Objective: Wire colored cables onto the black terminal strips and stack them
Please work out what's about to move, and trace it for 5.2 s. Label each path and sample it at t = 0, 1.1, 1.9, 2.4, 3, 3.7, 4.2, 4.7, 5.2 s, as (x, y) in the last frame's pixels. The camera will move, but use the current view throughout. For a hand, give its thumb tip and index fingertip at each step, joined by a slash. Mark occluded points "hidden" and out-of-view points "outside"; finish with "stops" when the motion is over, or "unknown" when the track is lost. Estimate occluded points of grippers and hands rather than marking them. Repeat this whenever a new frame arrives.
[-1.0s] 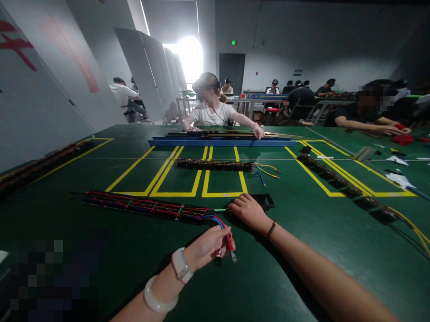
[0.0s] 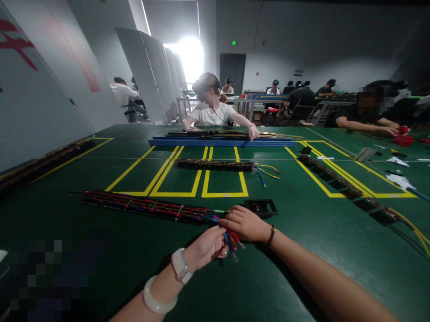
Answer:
right hand: (227, 230)/(219, 223) (228, 230)/(221, 223) (227, 230)/(221, 222) (227, 222)/(223, 219) (229, 205)/(232, 204) (204, 200)/(204, 202) (228, 212)/(229, 208) (239, 210)/(235, 207) (233, 208)/(229, 191)

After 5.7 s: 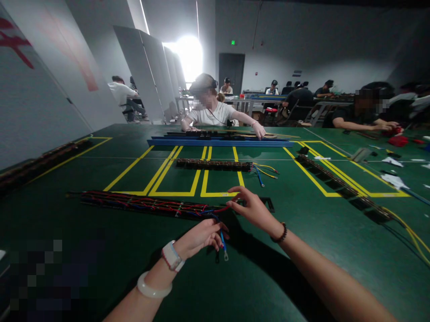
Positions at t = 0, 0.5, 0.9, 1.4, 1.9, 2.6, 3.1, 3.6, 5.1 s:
black plastic end housing: (265, 205) (248, 203) (244, 206) (240, 216) (233, 236) (266, 201) (260, 204) stops
left hand: (226, 224)/(228, 230) (227, 224)/(227, 231) (226, 223)/(227, 230) (228, 227)/(227, 229) (229, 231)/(227, 232) (231, 227)/(228, 234) (229, 226)/(229, 233) (230, 222)/(231, 229) (218, 221)/(219, 229)
right hand: (230, 204)/(229, 194) (239, 210)/(233, 201) (240, 216)/(231, 205) (239, 221)/(236, 218) (231, 233)/(232, 229) (235, 204)/(241, 203) (232, 224)/(225, 221) (228, 222)/(225, 219) (232, 213)/(226, 207)

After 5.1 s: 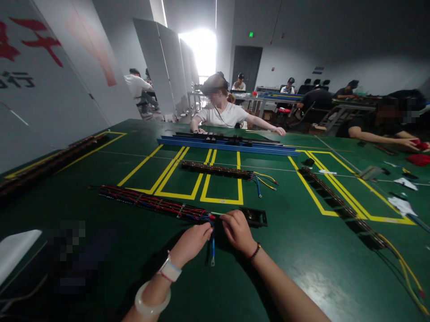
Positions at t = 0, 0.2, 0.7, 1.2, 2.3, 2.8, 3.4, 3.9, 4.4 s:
black terminal strip with red and blue cables: (158, 204) (157, 203) (165, 204) (179, 197) (208, 179) stops
black plastic end housing: (253, 217) (253, 217) (253, 217) (253, 217) (289, 194) stops
black terminal strip with yellow cables: (336, 202) (336, 202) (336, 202) (336, 202) (336, 202) (335, 198) (338, 192) (215, 200) (165, 204)
left hand: (211, 230)/(212, 237) (192, 213)/(195, 214) (192, 210)/(195, 203) (191, 211)/(195, 199) (186, 210)/(190, 202) (188, 212)/(191, 204) (187, 212)/(191, 205) (182, 213)/(186, 211) (179, 215)/(183, 213)
right hand: (225, 225)/(220, 219) (202, 246)/(195, 240) (212, 223)/(215, 210) (238, 203)/(243, 201) (282, 184)/(282, 177) (337, 207)/(345, 207) (341, 205)/(349, 207) (237, 217)/(241, 212) (179, 212)/(181, 210)

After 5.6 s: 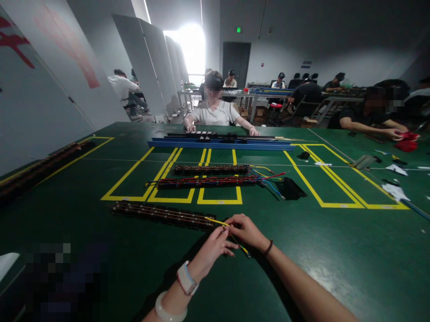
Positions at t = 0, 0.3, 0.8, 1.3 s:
left hand: (229, 232)/(231, 230) (227, 233)/(230, 238) (224, 232)/(224, 242) (219, 236)/(217, 242)
right hand: (226, 228)/(223, 228) (227, 215)/(226, 214) (225, 211)/(223, 208) (227, 210)/(225, 208)

